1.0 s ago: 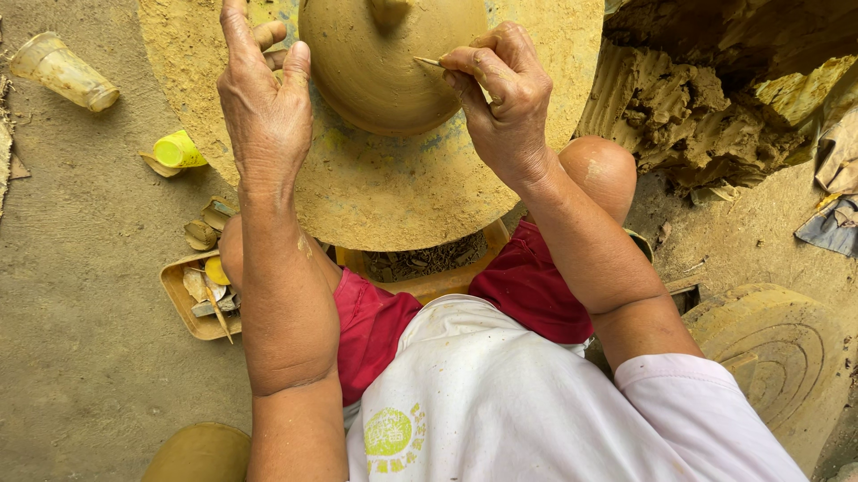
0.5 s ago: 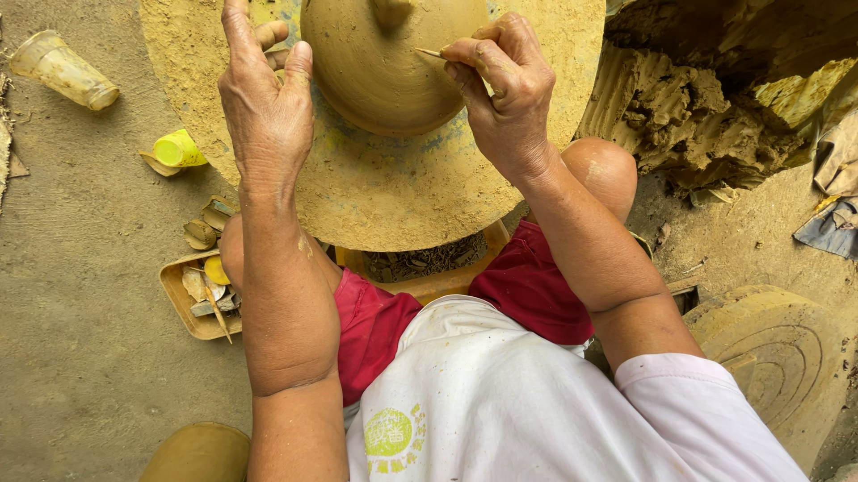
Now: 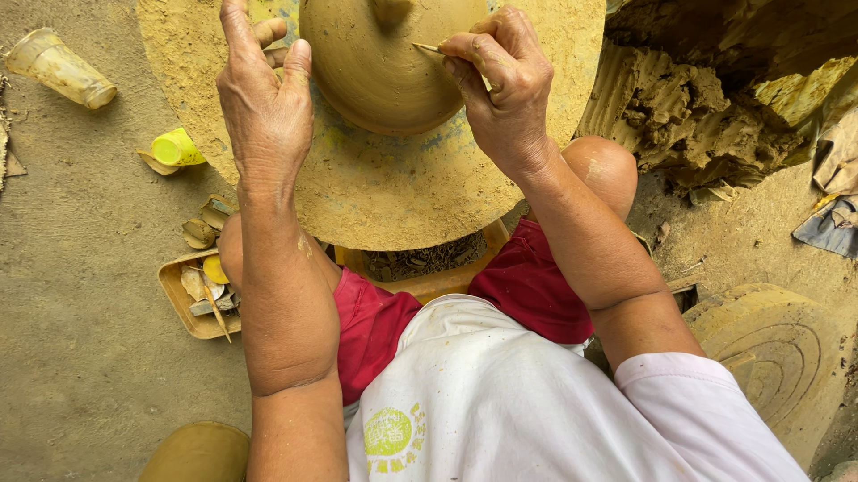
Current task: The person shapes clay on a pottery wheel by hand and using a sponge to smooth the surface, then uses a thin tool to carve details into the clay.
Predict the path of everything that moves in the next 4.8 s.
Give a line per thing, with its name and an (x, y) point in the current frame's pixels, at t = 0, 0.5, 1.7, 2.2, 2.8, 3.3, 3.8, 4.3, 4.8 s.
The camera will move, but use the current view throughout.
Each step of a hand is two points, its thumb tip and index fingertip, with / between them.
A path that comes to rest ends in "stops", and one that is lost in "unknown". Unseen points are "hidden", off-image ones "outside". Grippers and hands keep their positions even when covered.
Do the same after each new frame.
thin wooden carving tool: (429, 48) (428, 49) (437, 52) (445, 49) (453, 45) (457, 39) (462, 32) (463, 25) (460, 60)
right hand: (446, 56)/(449, 47) (443, 58)/(446, 47) (455, 58)/(454, 48) (458, 50)/(464, 45) (468, 39)/(469, 33) (468, 30)/(469, 27) (475, 21)/(474, 17) (476, 13)/(471, 9) (474, 56)/(474, 53)

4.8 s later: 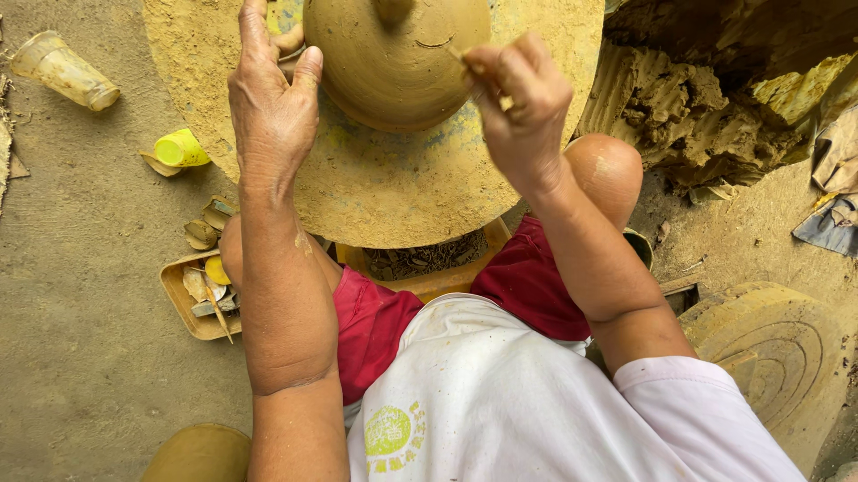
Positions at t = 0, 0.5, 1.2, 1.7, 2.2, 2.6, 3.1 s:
thin wooden carving tool: (461, 58) (442, 81) (434, 59) (433, 60) (438, 57) (444, 45) (445, 33)
left hand: (317, 53)/outside (339, 68)/outside (335, 70)/outside (345, 74)/outside (343, 81)/outside (336, 81)/outside (345, 67)/outside
right hand: (475, 53)/(475, 51) (448, 97)/(452, 88) (438, 75)/(442, 80) (438, 74)/(438, 78) (444, 71)/(445, 74) (452, 64)/(451, 65) (452, 43)/(453, 52)

